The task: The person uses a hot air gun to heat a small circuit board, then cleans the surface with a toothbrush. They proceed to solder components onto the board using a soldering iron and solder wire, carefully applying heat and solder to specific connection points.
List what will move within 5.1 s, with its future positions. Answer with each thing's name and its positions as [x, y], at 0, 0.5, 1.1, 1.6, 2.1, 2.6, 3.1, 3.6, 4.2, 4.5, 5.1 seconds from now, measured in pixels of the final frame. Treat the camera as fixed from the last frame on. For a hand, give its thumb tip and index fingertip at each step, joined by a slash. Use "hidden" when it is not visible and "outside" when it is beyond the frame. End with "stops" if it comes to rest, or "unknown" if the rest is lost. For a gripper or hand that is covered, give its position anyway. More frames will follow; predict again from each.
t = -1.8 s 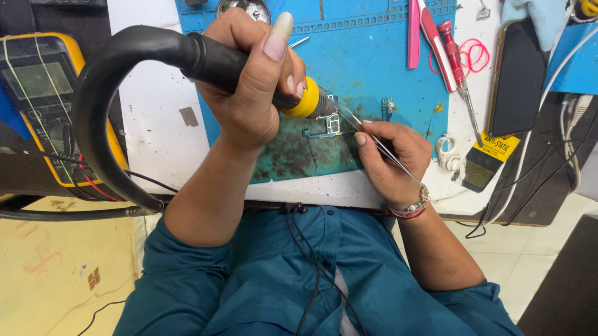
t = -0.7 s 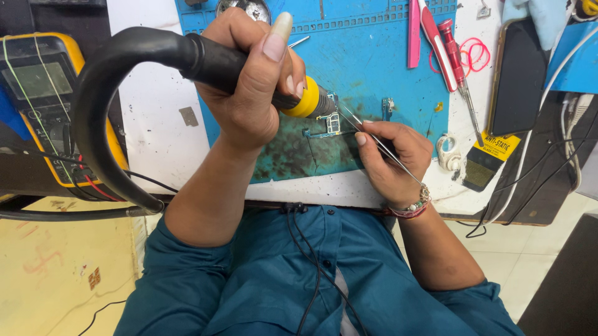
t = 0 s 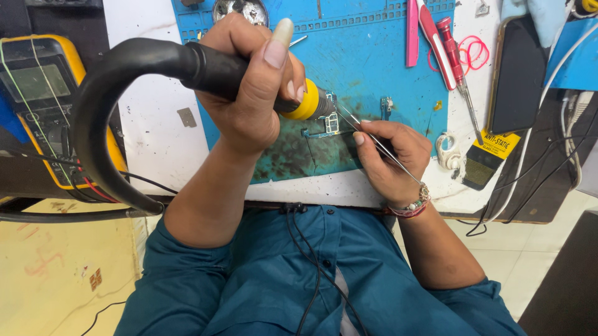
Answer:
black and yellow hot air gun: [259, 84] [261, 86] [261, 86] [262, 87] [255, 94] outside outside outside outside stops
silver tweezers: [381, 147] [382, 146] [382, 145] [382, 145] [383, 147] [396, 158] [380, 151] [374, 148] [382, 141] [383, 139] [393, 137]
left hand: [277, 43]/[270, 66] [278, 45]/[273, 71] [276, 46]/[269, 68] [277, 48]/[270, 70] [269, 56]/[266, 71] outside outside/[23, 162] outside/[13, 144] [57, 206]/[109, 177] [300, 132]/[284, 113] [311, 134]/[304, 78]
right hand: [359, 133]/[366, 124] [360, 134]/[366, 124] [361, 131]/[366, 123] [361, 131]/[366, 123] [363, 133]/[369, 123] [376, 129]/[381, 122] [360, 114]/[363, 104] [358, 112]/[363, 103] [361, 109]/[366, 100] [361, 109]/[365, 99] [372, 108]/[377, 98]

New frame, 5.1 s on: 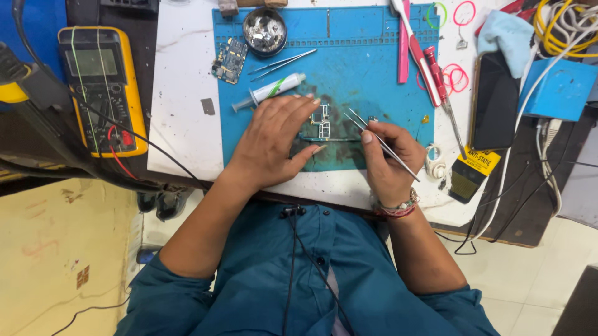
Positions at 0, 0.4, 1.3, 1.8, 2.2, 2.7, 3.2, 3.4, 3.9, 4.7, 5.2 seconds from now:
silver tweezers: [383, 145] [394, 130] [418, 82] stops
red and white toothbrush: [420, 56] [420, 56] [425, 24] [508, 111] [514, 107] [407, 144] [419, 117] [395, 128] [386, 137] [371, 137] [372, 133]
flux syringe with green label: [273, 91] [261, 66] stops
left hand: [315, 148]/[314, 99] [320, 151]/[301, 92] [321, 150]/[309, 104] [321, 150]/[309, 103] [322, 149]/[310, 103] [324, 149]/[310, 100] [323, 149]/[309, 101] [323, 149]/[311, 101] [324, 150]/[312, 101] [323, 149]/[314, 104] [323, 149]/[312, 110]
right hand: [368, 131]/[373, 124] [380, 127]/[393, 107] [433, 34]/[435, 17] [466, 113]/[519, 91] [471, 118]/[533, 90] [397, 137]/[393, 126] [402, 109]/[416, 95] [387, 119]/[387, 104] [372, 124]/[372, 115] [346, 126]/[348, 118] [347, 122]/[347, 118]

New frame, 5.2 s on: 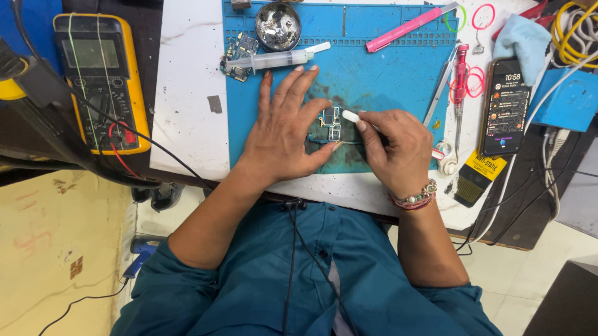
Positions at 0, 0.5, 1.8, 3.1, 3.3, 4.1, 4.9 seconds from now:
red and white toothbrush: [394, 136] [394, 136] [410, 131] [390, 140] [400, 146] [405, 144] [404, 142]
right hand: [361, 122]/[362, 117] [360, 121]/[361, 117] [383, 113]/[386, 105] [348, 135]/[347, 129] [351, 137]/[353, 133] [359, 130]/[358, 128] [356, 130]/[352, 125]

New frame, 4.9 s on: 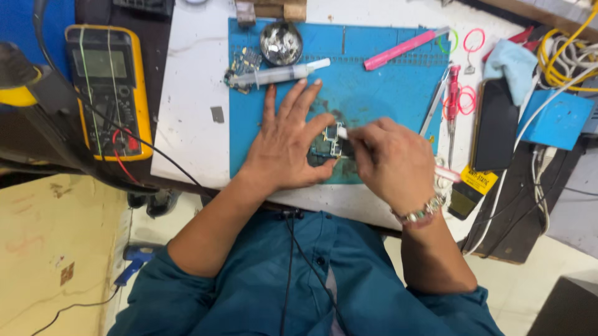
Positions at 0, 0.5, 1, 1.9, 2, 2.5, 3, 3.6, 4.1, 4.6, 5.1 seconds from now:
red and white toothbrush: [402, 155] [398, 164] [398, 155] [521, 147] [517, 146] [481, 158] [400, 159] [403, 158] [396, 157] [551, 167] [544, 164]
left hand: [331, 168]/[328, 123] [331, 166]/[328, 123] [332, 168]/[329, 123] [335, 166]/[325, 114] [336, 166]/[328, 113] [338, 164]/[330, 115] [337, 159]/[333, 115] [337, 157]/[333, 119] [337, 159]/[332, 122] [335, 165]/[331, 125] [334, 166]/[330, 122]
right hand: [355, 142]/[351, 137] [352, 151]/[350, 147] [359, 143]/[354, 139] [475, 131]/[531, 118] [470, 136]/[531, 118] [440, 136]/[475, 122] [357, 142]/[361, 129] [348, 143]/[352, 140] [348, 141]/[355, 141] [510, 146]/[519, 160] [492, 159]/[529, 183]

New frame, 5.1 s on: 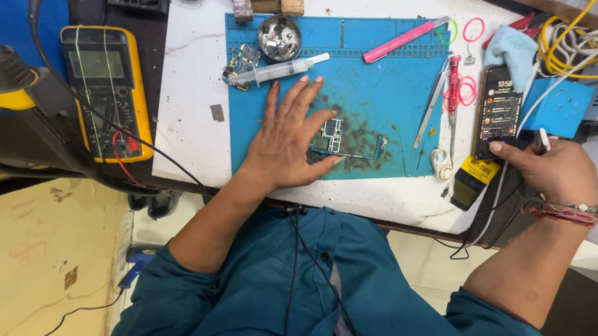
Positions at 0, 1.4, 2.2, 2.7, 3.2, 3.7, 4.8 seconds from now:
red and white toothbrush: [548, 154] [399, 152] [394, 164] [463, 197] [446, 214] [417, 218] [388, 168]
small L-shaped circuit board: [334, 136] [328, 140] [331, 170] [345, 207] [345, 207] [325, 204] [326, 167]
blue silicone work mat: [336, 96] [336, 96] [336, 96] [336, 96] [341, 121] [333, 125] [336, 118]
left hand: [336, 160]/[330, 115] [334, 157]/[328, 118] [333, 168]/[329, 125] [294, 185]/[308, 166] [279, 199]/[292, 179] [325, 199]/[330, 158] [331, 181]/[334, 134]
right hand: [495, 151]/[533, 174] [345, 142]/[348, 140] [348, 142]/[357, 139] [409, 186]/[414, 165] [398, 217]/[396, 206] [364, 207]/[380, 192] [338, 162]/[344, 159]

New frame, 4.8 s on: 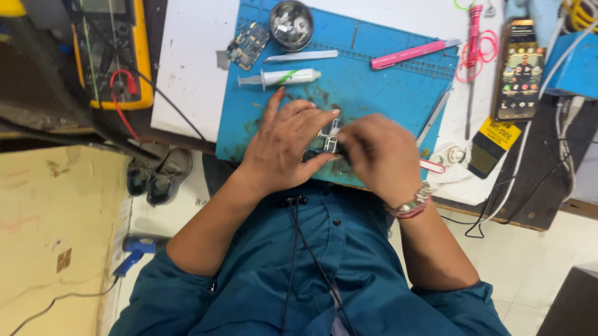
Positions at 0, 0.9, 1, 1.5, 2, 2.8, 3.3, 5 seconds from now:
red and white toothbrush: [389, 151] [387, 158] [402, 161] [392, 152] [400, 157] [410, 96] stops
left hand: [333, 160]/[337, 110] [331, 160]/[335, 116] [332, 159]/[335, 115] [333, 155]/[333, 114] [333, 154]/[330, 116] [319, 117]/[293, 65] outside unknown
right hand: [341, 140]/[346, 138] [343, 138]/[351, 136] [346, 136]/[353, 133] [346, 133]/[351, 133] [348, 129]/[355, 129] [449, 130]/[457, 128] [449, 142]/[461, 137] [341, 210]/[344, 210]

